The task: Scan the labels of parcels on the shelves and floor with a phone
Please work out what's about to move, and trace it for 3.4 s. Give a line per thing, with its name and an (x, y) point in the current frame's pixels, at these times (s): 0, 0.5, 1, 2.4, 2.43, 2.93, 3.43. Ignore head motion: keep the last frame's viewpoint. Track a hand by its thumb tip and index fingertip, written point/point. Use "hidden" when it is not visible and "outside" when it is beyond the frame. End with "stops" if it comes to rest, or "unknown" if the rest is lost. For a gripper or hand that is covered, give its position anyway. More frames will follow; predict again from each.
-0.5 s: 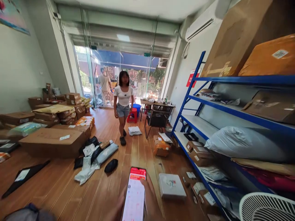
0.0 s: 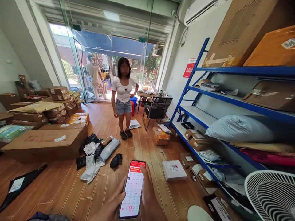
smartphone: (133, 189) (126, 181) (131, 171) (139, 176) stops
left hand: (125, 191)/(130, 174) (118, 201)/(120, 166) (121, 187)/(124, 159) (131, 191)/(133, 164) (131, 191)/(132, 164) (130, 191)/(129, 164) (129, 189)/(132, 163)
right hand: (141, 164)/(137, 166) (128, 186)/(126, 172) (133, 179)/(131, 164) (149, 163)/(142, 166) (149, 164)/(142, 167) (147, 166)/(139, 165) (144, 174)/(142, 168)

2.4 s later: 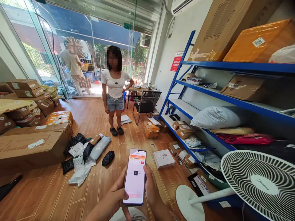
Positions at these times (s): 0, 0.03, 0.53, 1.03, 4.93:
right hand: (146, 164)/(137, 167) (145, 165)/(137, 167) (144, 168)/(134, 166) (141, 175)/(137, 168) unknown

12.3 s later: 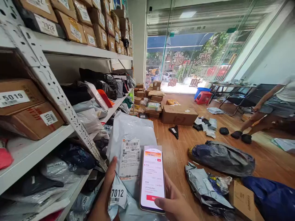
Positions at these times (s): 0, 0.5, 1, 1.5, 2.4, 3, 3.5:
smartphone: (153, 179) (193, 172) (202, 173) (203, 174) stops
light grey mailer bag labelled 7012: (129, 161) (160, 156) (171, 156) (176, 154) stops
left hand: (119, 156)/(128, 151) (147, 148)/(156, 143) (162, 148)/(167, 141) (167, 146)/(174, 142) (161, 144)/(176, 141) (164, 145)/(176, 141) (163, 146)/(174, 141)
right hand: (157, 204)/(152, 162) (205, 191)/(186, 158) (216, 190)/(194, 159) (216, 193)/(194, 158) stops

